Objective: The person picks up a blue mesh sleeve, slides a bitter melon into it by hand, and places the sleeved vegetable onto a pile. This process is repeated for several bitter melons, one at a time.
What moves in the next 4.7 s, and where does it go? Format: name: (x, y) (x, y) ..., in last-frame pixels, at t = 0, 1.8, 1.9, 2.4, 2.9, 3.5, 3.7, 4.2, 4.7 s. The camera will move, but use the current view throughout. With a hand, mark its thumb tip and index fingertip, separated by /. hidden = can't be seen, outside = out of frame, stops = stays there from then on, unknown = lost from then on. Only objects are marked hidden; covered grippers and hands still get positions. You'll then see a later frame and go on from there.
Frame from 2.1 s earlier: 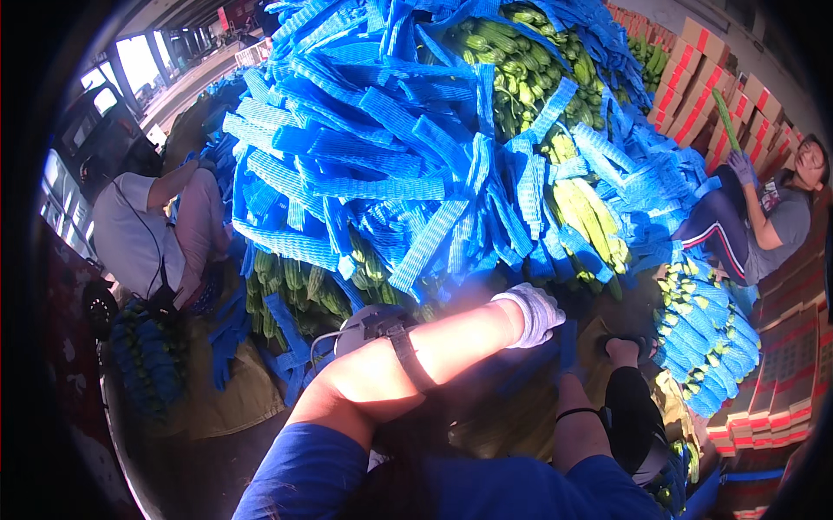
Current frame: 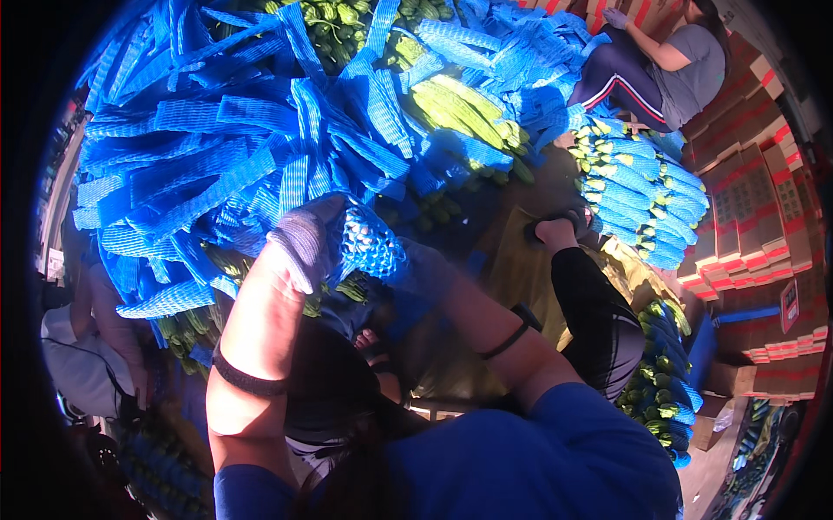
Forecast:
blue mesh sleeve: (371, 246) hidden (426, 245) (475, 191) (452, 125) (584, 222) (716, 293) (688, 418) hidden
green bitter melon: hidden (449, 235) (460, 228) (475, 203) (459, 196) (577, 212) (716, 294) (682, 413) hidden
left hand: (347, 194)/(362, 198) (419, 199)/(434, 186) (423, 191)/(429, 177) (477, 258)/(488, 189) (455, 209)/(459, 181) (520, 308)/(559, 249) (486, 226)/(521, 190) (500, 258)/(534, 234) (458, 262)/(487, 231)
right hand: (394, 253)/(380, 246) (488, 306)/(467, 247) (474, 309)/(460, 252) (461, 265)/(490, 229) (468, 315)/(485, 267) (536, 321)/(545, 268) (655, 336)/(656, 322) (684, 408)/(679, 407) (578, 243)/(569, 241)

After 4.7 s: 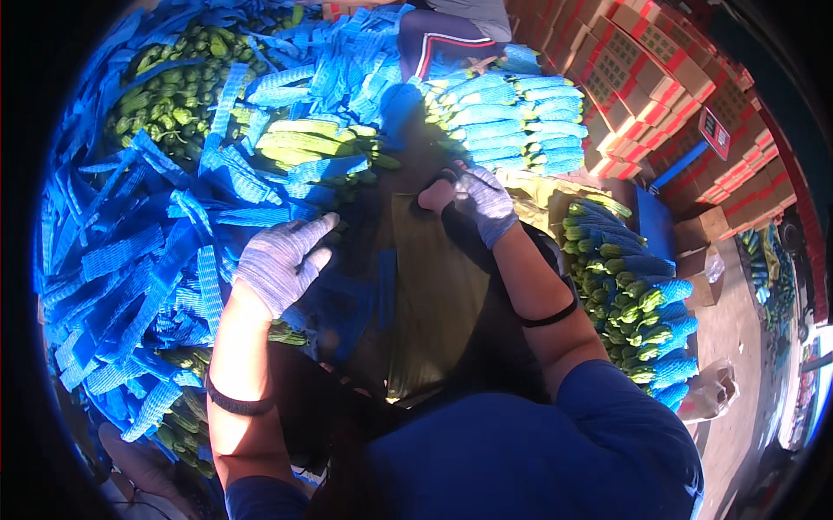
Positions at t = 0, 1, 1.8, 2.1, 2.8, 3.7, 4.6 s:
blue mesh sleeve: hidden (307, 258) (316, 250) (326, 256) (312, 225) (253, 274) (191, 265)
left hand: (316, 259)/(324, 223) (281, 265)/(262, 246) (321, 259)/(309, 249) (336, 275)/(323, 254) (311, 245)/(302, 243) (212, 255)/(216, 244) (192, 258)/(177, 243)
right hand: (441, 191)/(439, 194) (333, 240)/(328, 236) (323, 265)/(325, 247) (329, 257)/(331, 244) (341, 248)/(343, 242) (281, 271)/(272, 272) (283, 300)/(284, 297)

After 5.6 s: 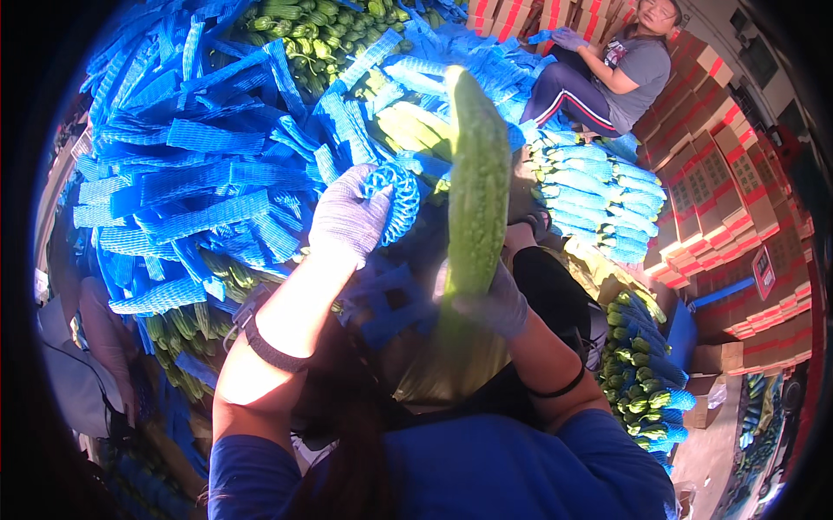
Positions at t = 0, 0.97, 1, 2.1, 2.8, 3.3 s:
blue mesh sleeve: (392, 203) (416, 226) (417, 224) (452, 204) (428, 138) (492, 141)
green bitter melon: (478, 188) (467, 252) (469, 253) (470, 219) (433, 216) (496, 191)
left hand: (364, 191)/(364, 177) (396, 217)/(393, 198) (396, 219)/(392, 199) (420, 239)/(409, 202) (412, 199)/(395, 143) (450, 259)/(454, 245)
right hand: (463, 304)/(445, 227) (478, 300)/(492, 256) (479, 301)/(494, 256) (461, 283)/(491, 243) (426, 317)/(421, 295) (451, 289)/(460, 268)

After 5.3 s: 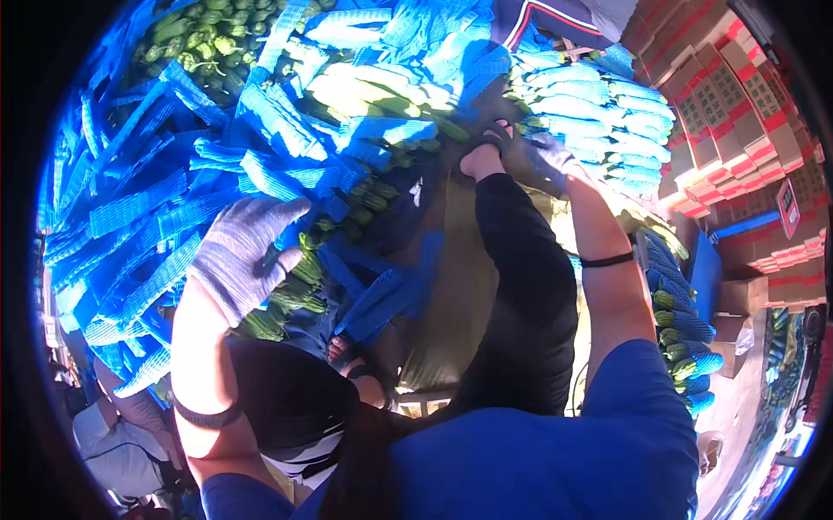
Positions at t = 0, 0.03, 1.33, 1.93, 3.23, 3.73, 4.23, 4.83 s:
blue mesh sleeve: hidden hidden (324, 193) (346, 226) (340, 244) (339, 239) (260, 232) (282, 207)
left hand: (298, 250)/(297, 203) (285, 247)/(285, 202) (308, 248)/(299, 205) (332, 262)/(346, 212) (267, 180)/(290, 194) (274, 212)/(296, 209) (264, 246)/(242, 200) (276, 205)/(267, 170)
right hand: (519, 154)/(520, 168) (501, 147)/(505, 153) (310, 227)/(317, 189) (347, 229)/(353, 214) (395, 230)/(365, 214) (374, 219)/(349, 221) (405, 92)/(410, 82) (370, 186)/(380, 174)

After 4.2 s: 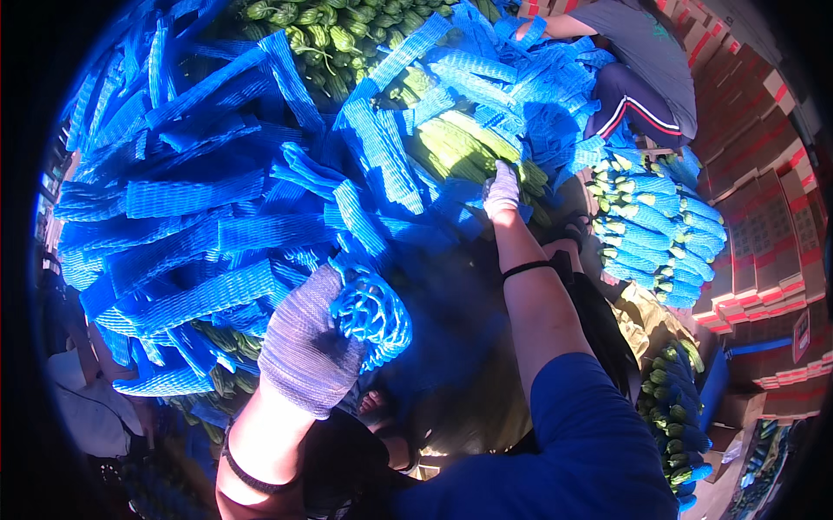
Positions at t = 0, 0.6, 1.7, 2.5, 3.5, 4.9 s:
blue mesh sleeve: (372, 316) (401, 304) (580, 424) (573, 376) (616, 411) (611, 406)
green bitter melon: hidden (427, 235) (534, 375) (561, 371) (562, 421) (605, 406)
left hand: (369, 328)/(359, 272) (393, 286)/(386, 236) (461, 329)/(473, 298) (487, 350)/(480, 297) (480, 370)/(507, 374) (547, 448)/(552, 410)
right hand: (508, 167)/(514, 157) (453, 258)/(464, 247) (504, 356)/(532, 312) (495, 367)/(540, 319) (501, 431)/(479, 400) (593, 391)/(589, 386)

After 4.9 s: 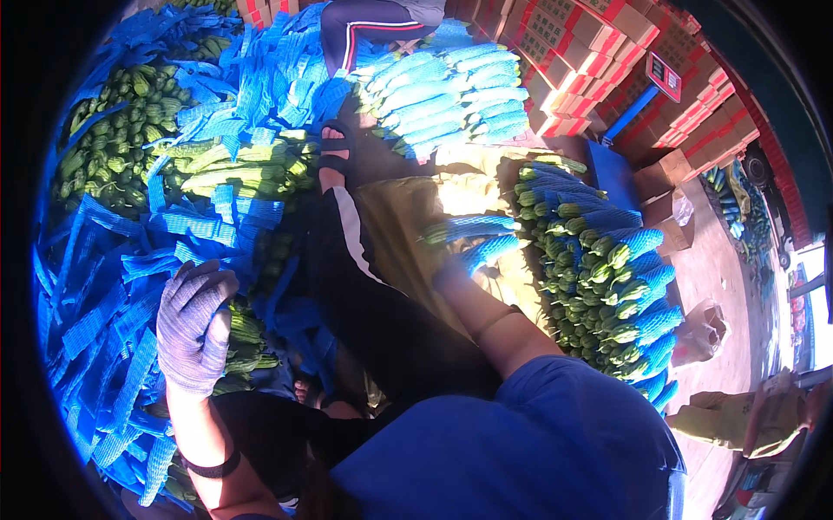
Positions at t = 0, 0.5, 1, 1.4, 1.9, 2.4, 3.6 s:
blue mesh sleeve: (489, 251) (497, 255) (505, 259) stops
green bitter melon: (483, 255) (492, 257) (501, 259) stops
blue mesh sleeve: hidden hidden hidden hidden (251, 277) (318, 228) (254, 273)
left hand: (248, 290)/(243, 263) (200, 288)/(194, 267) (217, 254)/(215, 236) (203, 270)/(203, 260) (239, 290)/(191, 251) (258, 320)/(232, 259) (256, 281)/(249, 279)
right hand: (476, 253)/(469, 252) (345, 154)/(346, 151) (295, 305)/(284, 291) (304, 318)/(289, 303) (260, 286)/(257, 274) (316, 200)/(303, 208) (260, 278)/(263, 269)

